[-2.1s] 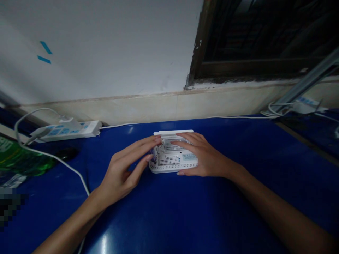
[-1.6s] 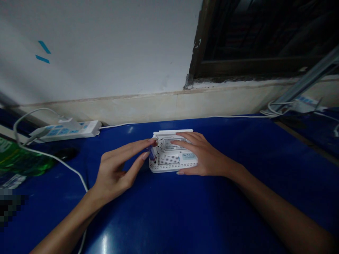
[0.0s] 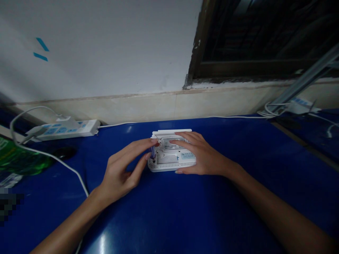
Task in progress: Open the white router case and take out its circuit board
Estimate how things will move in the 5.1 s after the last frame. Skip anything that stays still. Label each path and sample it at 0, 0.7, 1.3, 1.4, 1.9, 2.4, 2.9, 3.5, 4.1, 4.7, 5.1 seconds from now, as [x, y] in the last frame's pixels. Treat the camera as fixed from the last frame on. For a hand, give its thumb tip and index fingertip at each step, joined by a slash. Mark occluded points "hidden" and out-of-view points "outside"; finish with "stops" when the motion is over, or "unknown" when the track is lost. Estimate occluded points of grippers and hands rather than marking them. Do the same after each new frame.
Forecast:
left hand: [150, 157]/[156, 144] [150, 156]/[157, 139] [156, 161]/[156, 147] [153, 159]/[157, 144] [153, 158]/[158, 143] [155, 157]/[158, 145] [151, 155]/[156, 141] [151, 158]/[153, 142] [152, 161]/[154, 145] [154, 162]/[157, 151] [155, 162]/[158, 148]

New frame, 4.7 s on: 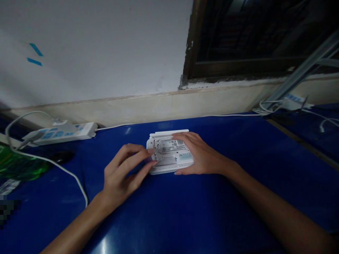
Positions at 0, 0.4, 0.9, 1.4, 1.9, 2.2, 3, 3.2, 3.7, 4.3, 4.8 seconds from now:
left hand: [151, 163]/[152, 151] [151, 163]/[153, 149] [146, 162]/[150, 146] [144, 162]/[149, 144] [148, 162]/[152, 148] [147, 162]/[151, 144] [149, 164]/[152, 149] [151, 164]/[152, 149] [149, 161]/[152, 148] [149, 161]/[154, 149] [149, 164]/[153, 146]

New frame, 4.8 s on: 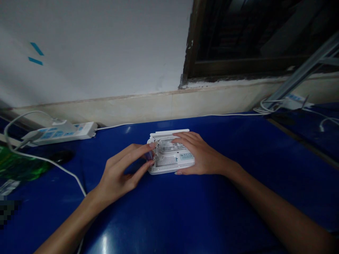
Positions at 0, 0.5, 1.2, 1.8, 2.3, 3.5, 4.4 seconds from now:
screwdriver with clear purple and red handle: [149, 156] [145, 152] [140, 148] [146, 150] [161, 145] [173, 136] [186, 133]
tiny metal screw: hidden hidden [157, 163] [166, 163] [210, 142] hidden hidden
left hand: [149, 164]/[154, 146] [147, 161]/[143, 138] [148, 154]/[129, 129] [150, 152]/[130, 136] [166, 145]/[151, 126] [179, 138]/[163, 126] [176, 140]/[174, 136]
right hand: [179, 176]/[172, 143] [179, 176]/[171, 142] [179, 177]/[171, 142] [167, 169]/[169, 166] [210, 143]/[212, 142] [191, 153]/[188, 144] [215, 120]/[209, 123]

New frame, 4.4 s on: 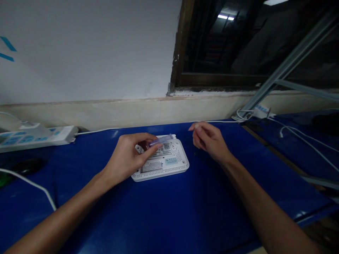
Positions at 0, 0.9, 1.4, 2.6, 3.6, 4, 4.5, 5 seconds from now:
white vented router cover: [160, 158] [160, 158] [160, 158] [160, 158] [160, 158] [163, 152] [166, 159] [166, 162]
white router case with circuit board: [160, 162] [160, 162] [160, 162] [160, 162] [160, 162] [164, 157] [167, 164] [167, 167]
screwdriver with clear purple and red handle: [171, 139] [174, 153] [168, 149] [195, 135] [203, 156] [203, 147] [204, 147] [202, 150]
left hand: [161, 145]/[160, 141] [162, 157]/[164, 151] [161, 154]/[160, 147] [172, 169]/[167, 144] [167, 180]/[170, 144] [169, 173]/[169, 136] [166, 186]/[175, 147] [166, 188]/[176, 150]
right hand: [196, 126]/[191, 129] [176, 160]/[170, 150] [178, 147]/[185, 141] [192, 132]/[191, 133] [200, 159]/[201, 158] [198, 148]/[198, 152] [201, 149]/[202, 151] [197, 152]/[199, 154]

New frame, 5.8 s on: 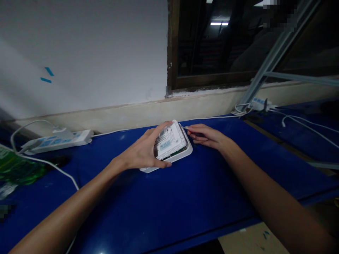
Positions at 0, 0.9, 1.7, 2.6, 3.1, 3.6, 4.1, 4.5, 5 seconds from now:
white vented router cover: [163, 144] [158, 147] [152, 146] [141, 126] [144, 125] [140, 130] [144, 143] [144, 143] [147, 144]
white router case with circuit board: [166, 150] [159, 154] stops
left hand: [168, 167]/[170, 123] [161, 161]/[167, 135] [151, 147]/[157, 130] [137, 120]/[136, 116] [139, 121]/[138, 115] [135, 121]/[134, 111] [142, 134]/[140, 130] [143, 134]/[141, 129] [146, 135]/[144, 132]
right hand: [188, 129]/[189, 135] [186, 140]/[185, 140] [180, 141]/[169, 137] [171, 134]/[168, 124] [163, 136]/[163, 124] [169, 135]/[167, 129] [159, 137]/[160, 128] [162, 137]/[156, 126] [164, 139]/[159, 129]

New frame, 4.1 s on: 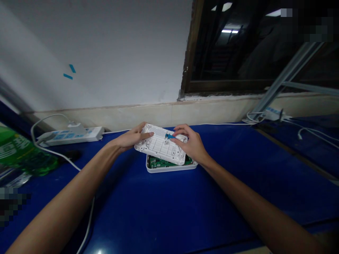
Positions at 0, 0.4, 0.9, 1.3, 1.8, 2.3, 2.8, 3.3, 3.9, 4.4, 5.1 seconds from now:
white vented router cover: [161, 144] [162, 144] [164, 147] [157, 141] [157, 122] [213, 137] [229, 144] [225, 146] stops
screwdriver with clear purple and red handle: hidden hidden hidden hidden hidden hidden [197, 149] [197, 149] [194, 146] [199, 134] [207, 151]
left hand: [157, 135]/[154, 130] [157, 135]/[155, 130] [160, 137]/[157, 133] [151, 132]/[151, 129] [149, 118]/[143, 110] [188, 140]/[185, 132] [188, 174]/[188, 143] [183, 172]/[184, 141] [177, 174]/[180, 137] [175, 177]/[179, 139] [168, 173]/[176, 138]
right hand: [173, 140]/[174, 131] [174, 139]/[169, 128] [176, 141]/[172, 131] [179, 136]/[177, 126] [187, 132]/[188, 125] [207, 121]/[204, 117] [232, 135]/[232, 133] [227, 138]/[227, 133] [193, 150]/[192, 144] [194, 132]/[190, 133] [204, 154]/[204, 156]

